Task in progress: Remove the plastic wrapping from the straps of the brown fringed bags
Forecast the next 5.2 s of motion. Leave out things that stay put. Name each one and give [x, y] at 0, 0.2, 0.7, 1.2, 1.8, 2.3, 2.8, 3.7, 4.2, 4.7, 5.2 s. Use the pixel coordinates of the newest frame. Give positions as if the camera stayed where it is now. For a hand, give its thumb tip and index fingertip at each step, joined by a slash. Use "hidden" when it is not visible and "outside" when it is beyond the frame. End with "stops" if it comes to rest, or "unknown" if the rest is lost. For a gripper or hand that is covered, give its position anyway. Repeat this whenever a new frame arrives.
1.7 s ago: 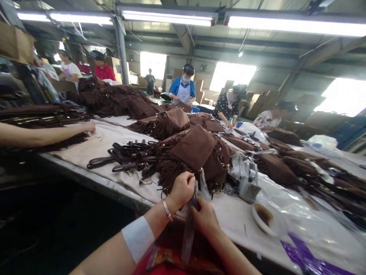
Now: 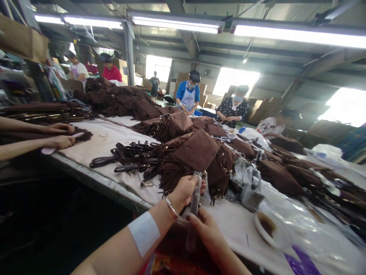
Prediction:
clear plastic strap sleeve: [193, 212] [198, 215] [199, 219] [201, 218] [196, 214] [195, 218] [194, 221] [190, 217] [182, 219] [182, 222] [183, 223]

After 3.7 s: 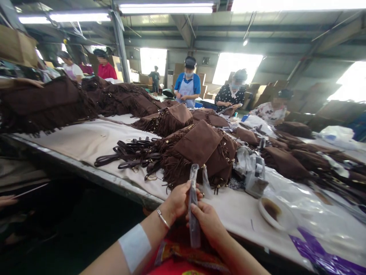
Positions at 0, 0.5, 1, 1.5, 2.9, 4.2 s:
clear plastic strap sleeve: [193, 206] [185, 208] [185, 211] [187, 212] [192, 201] [192, 190]
left hand: [190, 181]/[195, 185] [195, 180]/[197, 189] [195, 182]/[197, 189] [194, 181]/[199, 188] [199, 184]/[200, 192] [190, 192]/[191, 196]
right hand: [191, 204]/[192, 214] [194, 174]/[194, 179] [195, 172]/[198, 179] [197, 174]/[198, 179] [260, 184]/[261, 187] [194, 187]/[198, 195]

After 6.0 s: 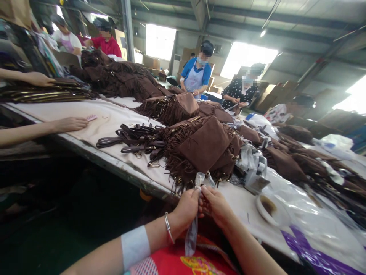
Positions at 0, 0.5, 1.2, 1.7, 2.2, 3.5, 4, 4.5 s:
clear plastic strap sleeve: [194, 217] [200, 216] [204, 216] [204, 213] [205, 214] [188, 213] [196, 198] [191, 213]
left hand: [202, 189]/[205, 195] [204, 191]/[204, 194] [199, 190]/[200, 193] [196, 187]/[198, 190] [202, 189]/[203, 188] [201, 195]/[203, 200] [200, 194]/[201, 202] [205, 189]/[207, 198]
right hand: [201, 188]/[199, 194] [206, 192]/[202, 193] [201, 191]/[202, 198] [203, 188]/[200, 194] [202, 190]/[201, 196] [204, 181]/[205, 195] [198, 180]/[204, 190] unknown

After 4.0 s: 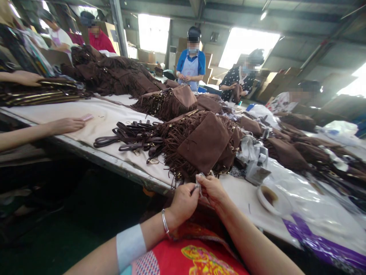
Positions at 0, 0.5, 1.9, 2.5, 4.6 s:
clear plastic strap sleeve: [196, 192] [191, 207] hidden hidden hidden
brown fringed bag with wrist strap: hidden hidden hidden [217, 136] [215, 124]

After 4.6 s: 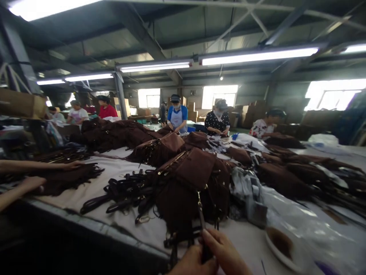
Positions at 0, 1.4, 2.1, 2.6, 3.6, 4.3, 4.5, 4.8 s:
brown fringed bag with wrist strap: [194, 170] [198, 169] [196, 169] [196, 173] [196, 174] [196, 177] [196, 179] [195, 180]
clear plastic strap sleeve: hidden hidden [221, 246] [205, 274] [199, 257] [204, 249] [210, 261] [211, 273]
left hand: [216, 263]/[216, 264] [204, 224]/[205, 226] [205, 220]/[204, 226] [208, 235]/[205, 238] [209, 253]/[205, 250] [205, 262]/[200, 262] [200, 240]/[197, 250] [198, 229]/[204, 228]
right hand: [203, 233]/[203, 245] [260, 205]/[265, 209] [230, 235]/[228, 238] [214, 228]/[214, 229] [210, 224]/[218, 230] [216, 220]/[215, 222] [214, 225]/[218, 233] [206, 237]/[212, 251]

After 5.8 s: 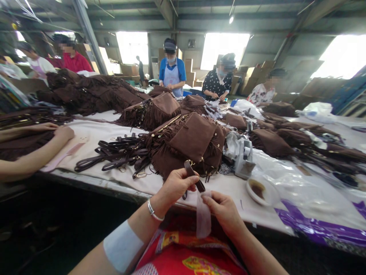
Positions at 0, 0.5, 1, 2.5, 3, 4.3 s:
clear plastic strap sleeve: [203, 215] [209, 221] [208, 219] [192, 192] [187, 207] [193, 208]
left hand: [200, 178]/[198, 177] [200, 176]/[202, 182] [200, 161]/[201, 163] [196, 161]/[197, 164] [202, 177]/[201, 184] unknown
right hand: [203, 197]/[203, 205] [202, 198]/[202, 204] [204, 200]/[203, 208] [197, 172]/[198, 182] [194, 170]/[194, 178] [188, 207]/[188, 216]

